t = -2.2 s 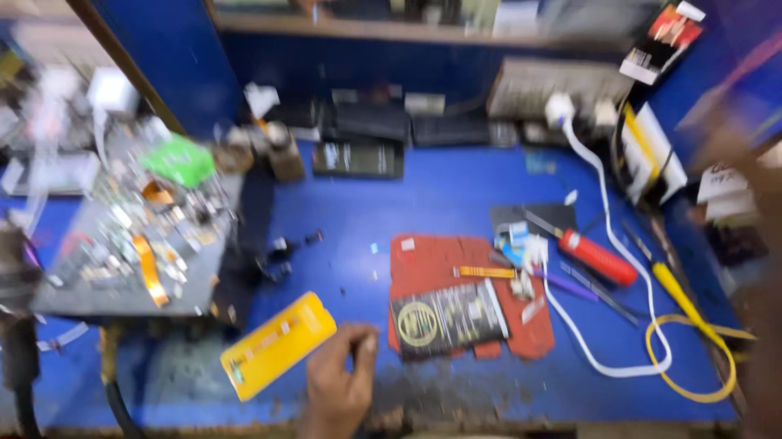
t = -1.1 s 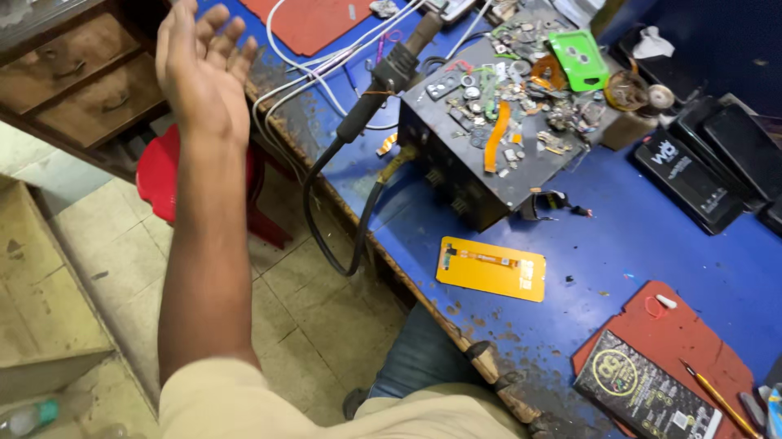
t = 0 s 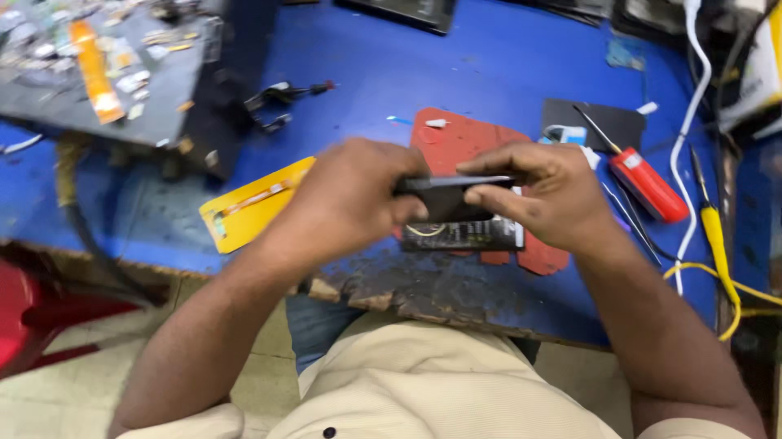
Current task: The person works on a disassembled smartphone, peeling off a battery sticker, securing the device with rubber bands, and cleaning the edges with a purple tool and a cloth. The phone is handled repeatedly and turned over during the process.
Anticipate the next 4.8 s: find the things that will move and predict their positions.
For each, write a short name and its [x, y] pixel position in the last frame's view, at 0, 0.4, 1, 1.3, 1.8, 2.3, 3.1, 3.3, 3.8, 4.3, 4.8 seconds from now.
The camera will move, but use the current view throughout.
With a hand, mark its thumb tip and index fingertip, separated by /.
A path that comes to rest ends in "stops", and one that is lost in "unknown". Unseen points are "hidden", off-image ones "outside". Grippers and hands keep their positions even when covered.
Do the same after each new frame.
dark smartphone: [455, 198] [464, 192] [473, 195] [475, 195] [467, 165] [509, 161] [499, 158] [498, 140] [481, 131] [444, 135] [443, 138]
clear plastic phone case: [455, 187] [464, 190] [473, 193] [475, 192] [471, 161] [511, 152] [501, 150] [500, 133] [485, 125] [452, 130] [450, 134]
left hand: [425, 213]/[425, 179] [448, 196]/[445, 176] [448, 204]/[450, 178] [449, 197]/[452, 176] [448, 145]/[439, 123] [522, 163]/[502, 136] [507, 151]/[494, 114] [505, 136]/[513, 90] [495, 140]/[482, 89] [469, 126]/[442, 84] [472, 137]/[442, 96]
right hand: [473, 203]/[471, 166] [498, 209]/[506, 190] [490, 216]/[500, 195] [496, 210]/[504, 192] [518, 188]/[513, 168] [566, 162]/[617, 110] [550, 153]/[588, 133] [541, 128]/[578, 99] [515, 118]/[549, 71] [482, 178]/[513, 131] [469, 182]/[499, 170]

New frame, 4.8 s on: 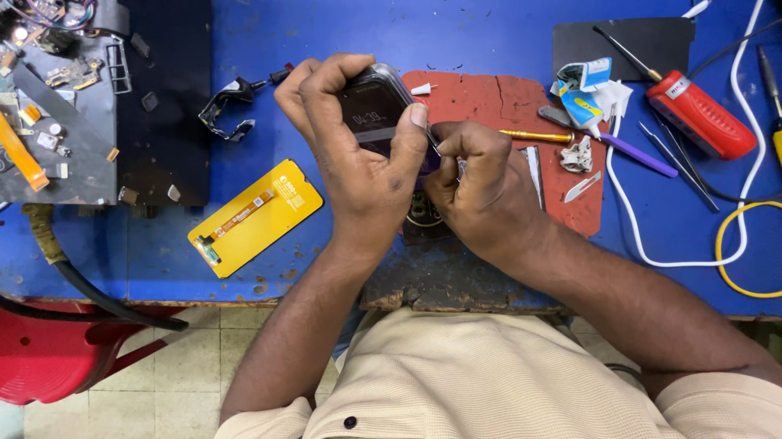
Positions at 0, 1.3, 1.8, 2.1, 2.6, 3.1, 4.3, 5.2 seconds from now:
dark smartphone: [384, 122] [384, 130] [384, 129] [385, 129] [384, 129] [372, 123] [383, 121] [352, 144]
clear plastic phone case: [391, 115] [390, 123] [391, 122] [391, 122] [390, 123] [378, 116] [389, 108] [389, 64]
left hand: [417, 112]/[362, 75] [411, 114]/[352, 86] [407, 105]/[343, 80] [408, 105]/[342, 81] [407, 113]/[344, 86] [406, 119]/[348, 87] [406, 142]/[367, 90] [320, 114]/[296, 53]
right hand: [435, 160]/[456, 142] [435, 156]/[470, 140] [442, 174]/[470, 158] [444, 174]/[468, 159] [453, 167]/[478, 154] [420, 137]/[452, 121] [407, 117]/[453, 99] [393, 35]/[403, 22]

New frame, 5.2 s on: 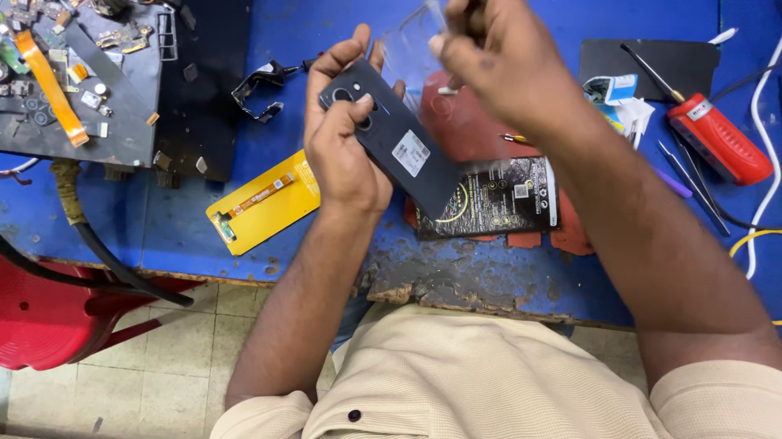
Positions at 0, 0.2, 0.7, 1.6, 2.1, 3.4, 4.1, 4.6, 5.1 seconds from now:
dark smartphone: [391, 138] [386, 133] [398, 124] [472, 175] [502, 159] [499, 179] [488, 177] [480, 176] [481, 201]
clear plastic phone case: [434, 67] [471, 72] [481, 61] stops
purple toothbrush: [672, 183] [672, 183] [672, 183] [672, 183] [672, 183] [672, 183] [672, 183] [625, 171] [665, 134]
left hand: [365, 107]/[349, 50] [349, 105]/[341, 53] [335, 82]/[328, 76] [447, 158]/[428, 116] [532, 124]/[550, 70] [527, 123]/[548, 91] [561, 230]/[599, 183] [509, 144]/[525, 116] [514, 169]/[530, 149]
right hand: [439, 42]/[448, 32] [463, 6]/[467, 20] [443, 167]/[439, 126] [517, 196]/[502, 174] [503, 213]/[491, 185] [499, 234]/[484, 214] [534, 314]/[505, 297] [626, 174]/[632, 156] [652, 141]/[665, 121]

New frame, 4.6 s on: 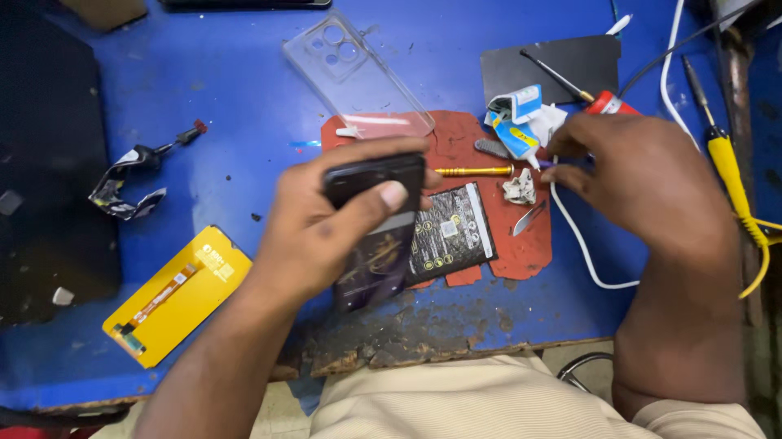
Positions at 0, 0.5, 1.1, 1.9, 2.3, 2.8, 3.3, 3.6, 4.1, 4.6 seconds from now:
dark smartphone: [373, 232] [391, 242] [399, 240] [412, 245] [407, 245] [414, 244] [410, 247] [405, 252] [383, 234] [393, 245]
purple toothbrush: [550, 160] [577, 128] [494, 172] [487, 178] [505, 178] [490, 180] [470, 181] [485, 184] [545, 128] [546, 138]
left hand: [395, 191]/[412, 146] [419, 201]/[436, 168] [427, 199]/[445, 167] [435, 199]/[451, 165] [435, 202]/[454, 168] [439, 201]/[455, 166] [436, 203]/[454, 167] [435, 204]/[451, 169] [401, 192]/[422, 144] [414, 203]/[436, 154]
right hand: [552, 164]/[554, 142] [566, 137]/[574, 115] [478, 192]/[474, 176] [476, 195]/[472, 178] [478, 189]/[476, 177] [475, 191]/[477, 181] [476, 196]/[474, 184] [467, 191]/[476, 188] [564, 136]/[557, 129] [530, 151]/[554, 133]

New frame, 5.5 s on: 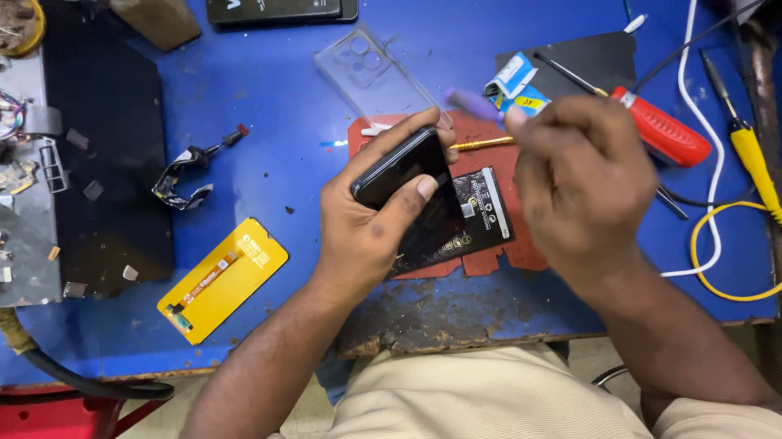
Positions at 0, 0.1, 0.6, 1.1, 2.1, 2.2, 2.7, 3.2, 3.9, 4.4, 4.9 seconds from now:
dark smartphone: [415, 195] [416, 188] [405, 178] [399, 180] [395, 180] [397, 177] [391, 179] [393, 180] [398, 196] [409, 200] [372, 173]
purple toothbrush: [507, 118] [443, 191] [458, 186] [463, 163] [442, 191] [444, 175] [433, 221] [436, 169] [550, 105] [448, 192] [557, 118]
left hand: [431, 181]/[426, 116] [433, 180]/[431, 115] [427, 174]/[419, 119] [428, 179]/[418, 124] [426, 176]/[417, 127] [426, 177]/[416, 127] [425, 177]/[414, 127] [423, 177]/[413, 128] [415, 166]/[415, 96] [429, 199]/[358, 103] [400, 161]/[363, 78]
right hand: [488, 152]/[489, 144] [476, 177]/[473, 168] [461, 193]/[472, 193] [453, 185]/[460, 187] [459, 196]/[474, 207] [463, 199]/[471, 201] [430, 188]/[440, 188] [454, 192]/[469, 198] [561, 130]/[568, 125] [471, 192]/[473, 183] [544, 109]/[562, 102]

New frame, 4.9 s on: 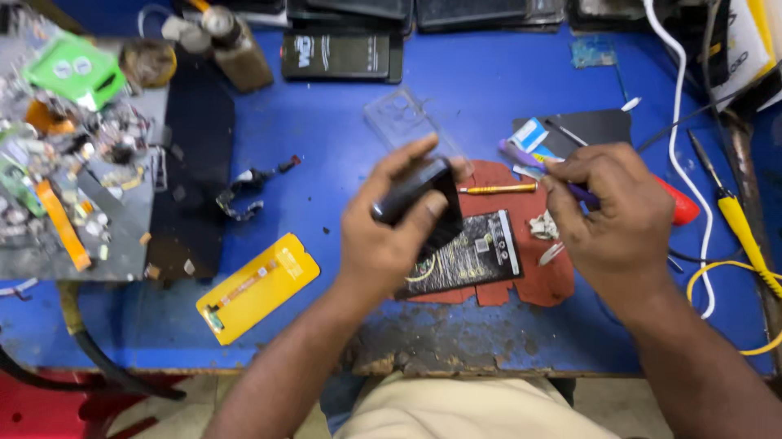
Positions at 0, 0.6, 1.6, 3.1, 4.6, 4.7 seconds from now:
dark smartphone: [422, 207] [419, 223] [439, 216] [448, 212] [468, 222] [467, 224]
purple toothbrush: [562, 183] [535, 222] [555, 217] stops
left hand: [444, 200]/[425, 140] [424, 190]/[431, 153] [438, 210]/[409, 160] [431, 211]/[390, 191] [433, 212]/[426, 194] [434, 213]/[427, 193]
right hand: [552, 178]/[565, 174] [530, 235]/[530, 222] [489, 252]/[468, 217] [510, 242]/[484, 220] [499, 248]/[511, 209] [492, 249]/[499, 214]

